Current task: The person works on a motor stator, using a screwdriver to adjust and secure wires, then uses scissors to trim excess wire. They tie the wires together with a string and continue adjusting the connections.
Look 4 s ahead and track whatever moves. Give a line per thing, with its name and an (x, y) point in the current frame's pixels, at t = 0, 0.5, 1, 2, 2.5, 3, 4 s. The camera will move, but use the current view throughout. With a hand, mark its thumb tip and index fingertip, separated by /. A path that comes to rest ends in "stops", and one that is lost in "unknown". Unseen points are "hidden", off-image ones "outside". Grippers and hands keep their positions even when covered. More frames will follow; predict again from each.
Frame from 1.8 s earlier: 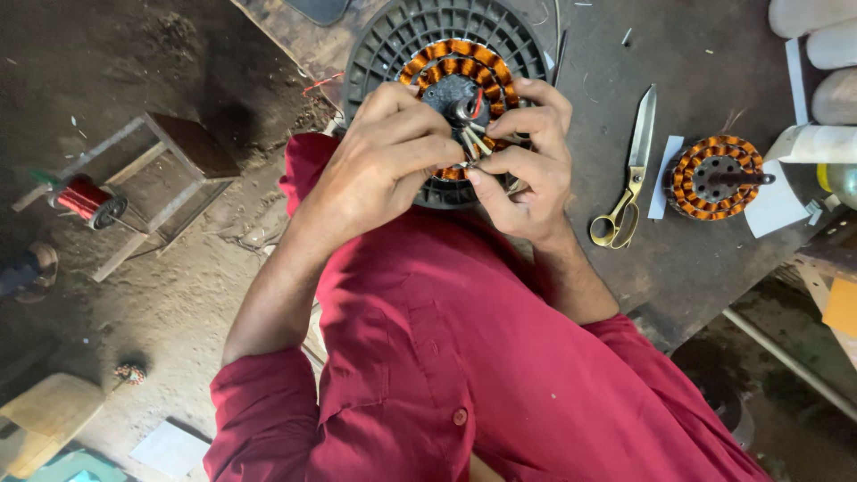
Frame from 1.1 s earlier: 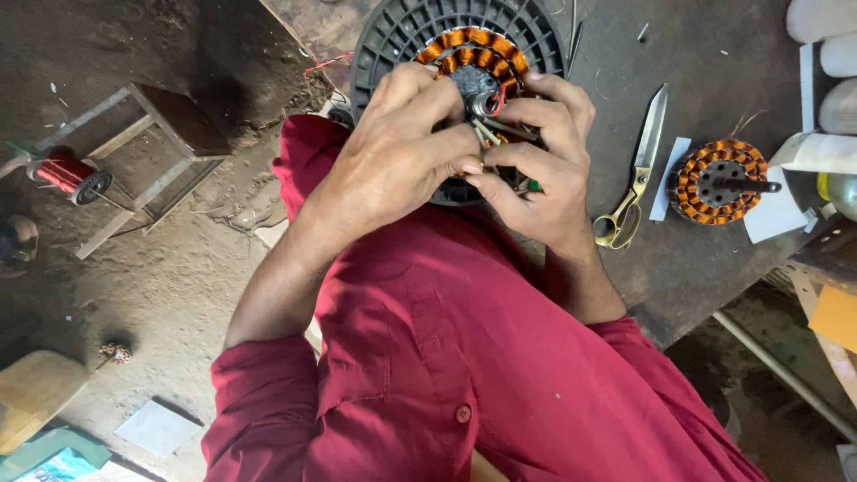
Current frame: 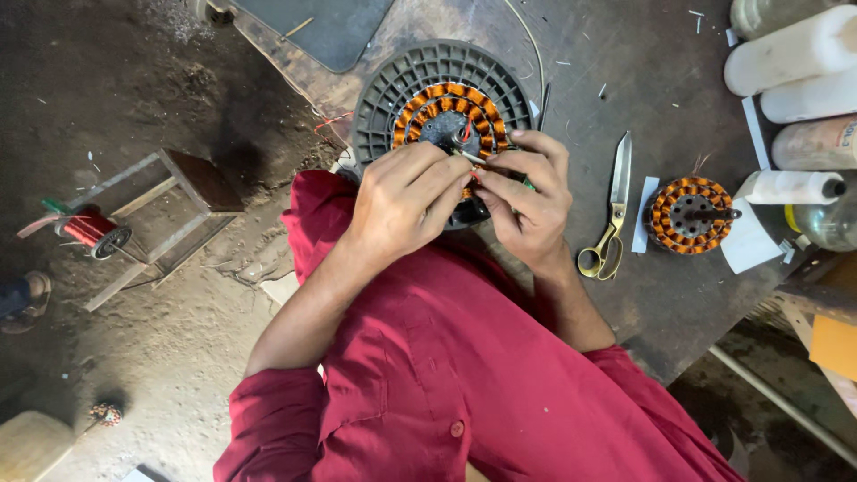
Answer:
left hand: (468, 177)/(464, 164) (463, 175)/(462, 163) (451, 197)/(464, 187) (468, 197)/(465, 189) (465, 203)/(453, 172) (433, 186)/(410, 118) (460, 188)/(466, 171)
right hand: (477, 186)/(480, 172) (468, 182)/(476, 174) (472, 199)/(477, 186) (465, 202)/(477, 184) (485, 197)/(498, 159) (488, 205)/(500, 187) (477, 200)/(484, 184)

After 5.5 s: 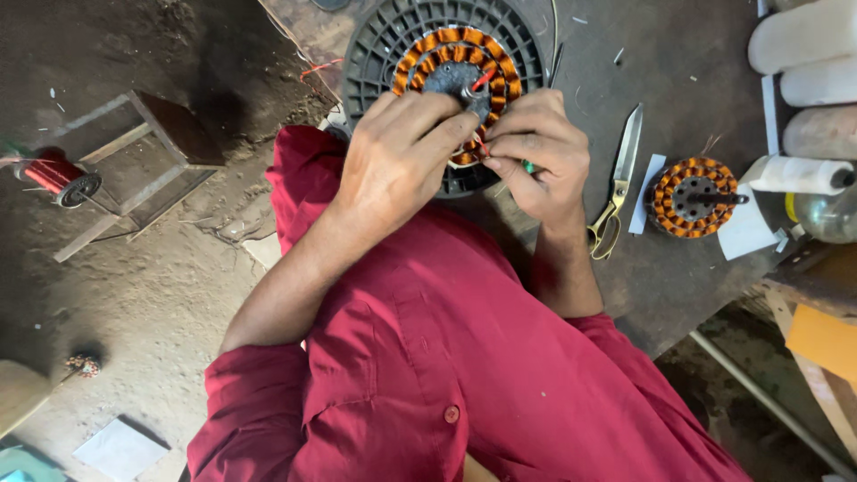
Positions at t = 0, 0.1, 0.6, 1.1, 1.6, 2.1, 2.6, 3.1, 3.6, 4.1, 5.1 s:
left hand: (451, 139)/(470, 119) (452, 143)/(470, 125) (459, 168)/(476, 161) (460, 158)/(475, 157) (482, 159)/(477, 147) (459, 170)/(411, 46) (464, 168)/(413, 42) (470, 165)/(446, 69) (479, 38)/(480, 54) (497, 59)/(486, 58) (502, 65)/(478, 60)
right hand: (481, 163)/(490, 148) (486, 163)/(493, 148) (491, 171)/(497, 159) (483, 176)/(492, 158) (482, 171)/(494, 149) (505, 143)/(490, 128) (469, 166)/(464, 136) (507, 146)/(496, 154) (484, 151)/(505, 156) (487, 134)/(501, 141) (475, 134)/(487, 122)

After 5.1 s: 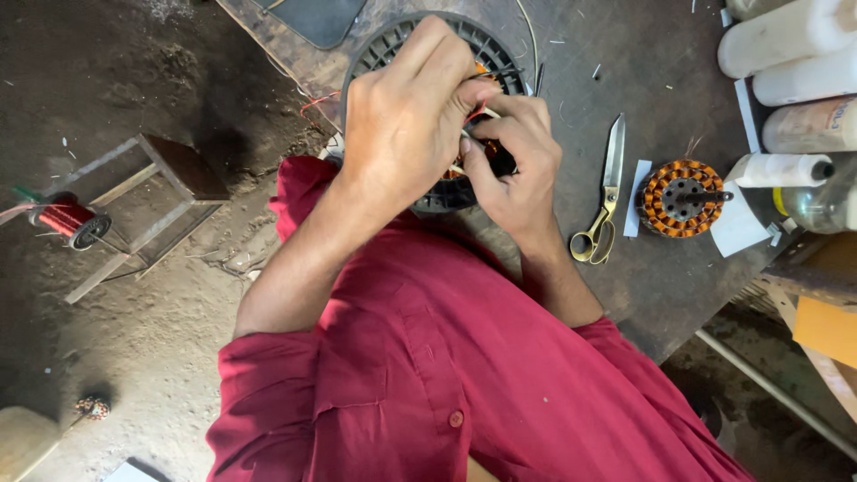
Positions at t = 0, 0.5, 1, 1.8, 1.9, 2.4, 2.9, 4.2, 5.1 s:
copper-wound stator with lead wires: (449, 118) (450, 117) (451, 124) (470, 109) (465, 109) (462, 120) (474, 116) (459, 124) (449, 122)
left hand: (485, 83)/(463, 79) (496, 68)/(462, 71) (497, 73)/(453, 95) (521, 63)/(500, 69) (519, 68)/(494, 73) (514, 76)/(490, 89) (536, 79)/(518, 87) (489, 107)/(476, 94) (476, 97)/(473, 93)
right hand: (466, 147)/(477, 136) (461, 147)/(471, 131) (463, 171)/(475, 160) (473, 144)/(490, 152) (474, 149)/(489, 152) (467, 140)/(483, 134) (471, 129)/(484, 116) (470, 161)/(484, 120) (475, 145)/(475, 140)

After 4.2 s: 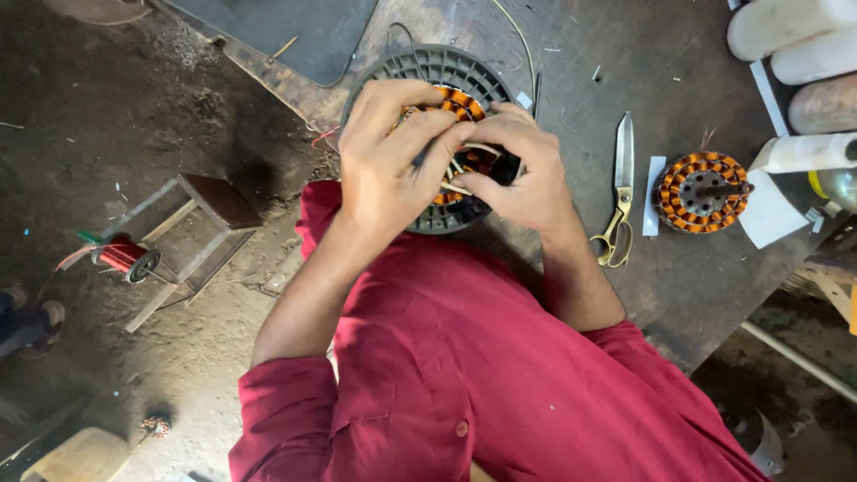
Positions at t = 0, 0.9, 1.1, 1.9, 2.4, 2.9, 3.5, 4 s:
left hand: (465, 127)/(448, 117) (449, 120)/(442, 118) (454, 113)/(428, 118) (451, 125)/(443, 124) (461, 139)/(454, 126) (468, 140)/(442, 124) (449, 131)/(459, 147) (463, 136)/(464, 151)
right hand: (461, 177)/(469, 137) (464, 161)/(461, 157) (456, 160)/(463, 152) (459, 170)/(464, 161) (448, 193)/(463, 177) (451, 178)/(468, 177) (455, 165)/(470, 166) (454, 162)/(462, 150)

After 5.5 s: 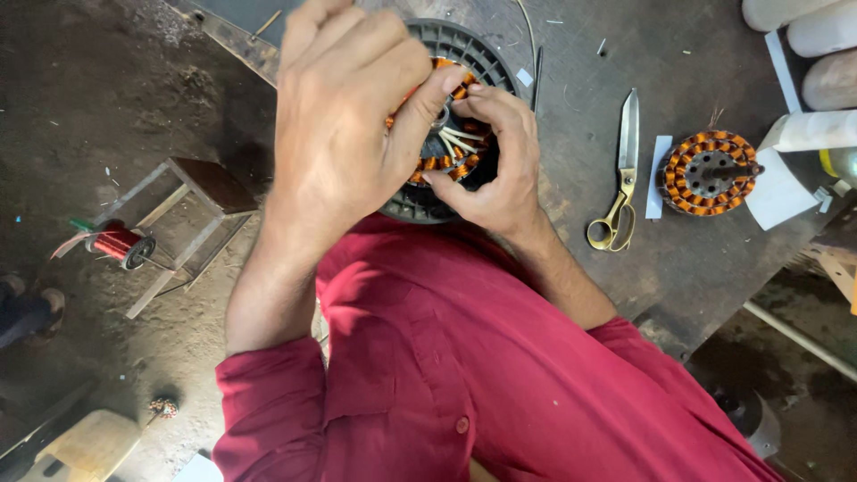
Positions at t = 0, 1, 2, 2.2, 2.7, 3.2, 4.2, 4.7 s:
copper-wound stator with lead wires: (437, 122) (421, 113) (426, 115) (429, 113) (433, 122) (454, 106) stops
short piece of white string: hidden hidden outside outside outside (567, 263) (549, 116) (482, 155)
left hand: (441, 80)/(410, 94) (441, 175)/(342, 90) (454, 182)/(357, 93) (453, 177)/(363, 87) (455, 184)/(366, 93) (538, 239)/(556, 178) (309, 134)/(312, 133) (489, 262)/(474, 189)
right hand: (429, 167)/(469, 101) (447, 159)/(466, 97) outside outside outside (559, 238)/(548, 239) (626, 100)/(633, 92) (518, 225)/(499, 206)

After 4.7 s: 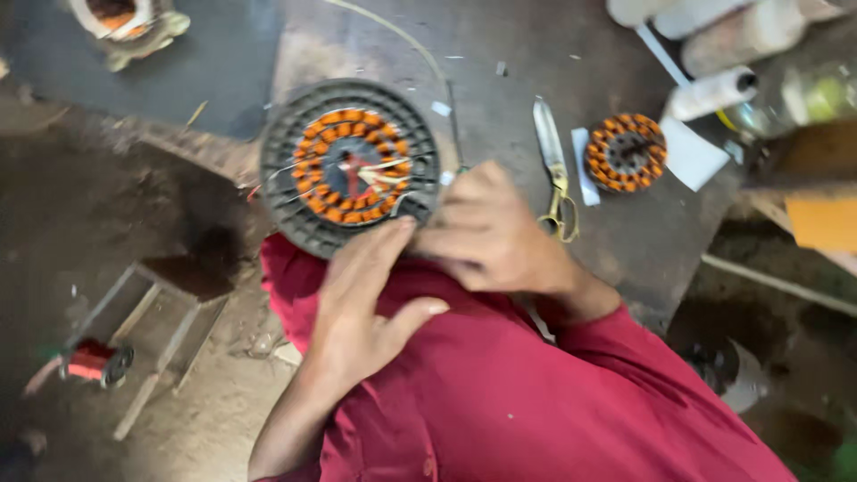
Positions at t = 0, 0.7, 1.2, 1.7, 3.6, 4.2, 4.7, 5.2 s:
gold-handled scissors: (557, 178) (557, 178) (557, 178) (557, 178) (557, 178) (576, 194) (576, 120) (556, 76)
spool of white thread: (712, 94) (687, 121) (668, 140) (502, 216) (586, 40) stops
short piece of white string: (400, 204) (556, 60) stops
long length of white thread: hidden hidden hidden hidden (525, 125) (526, 128) (514, 146) (451, 217)
left hand: (425, 294)/(393, 233) (431, 253)/(427, 236) (484, 260)/(475, 218) (477, 235)/(473, 192) (491, 210)/(482, 204) (472, 227)/(460, 226) (455, 260)/(440, 261) (443, 301)/(429, 298)

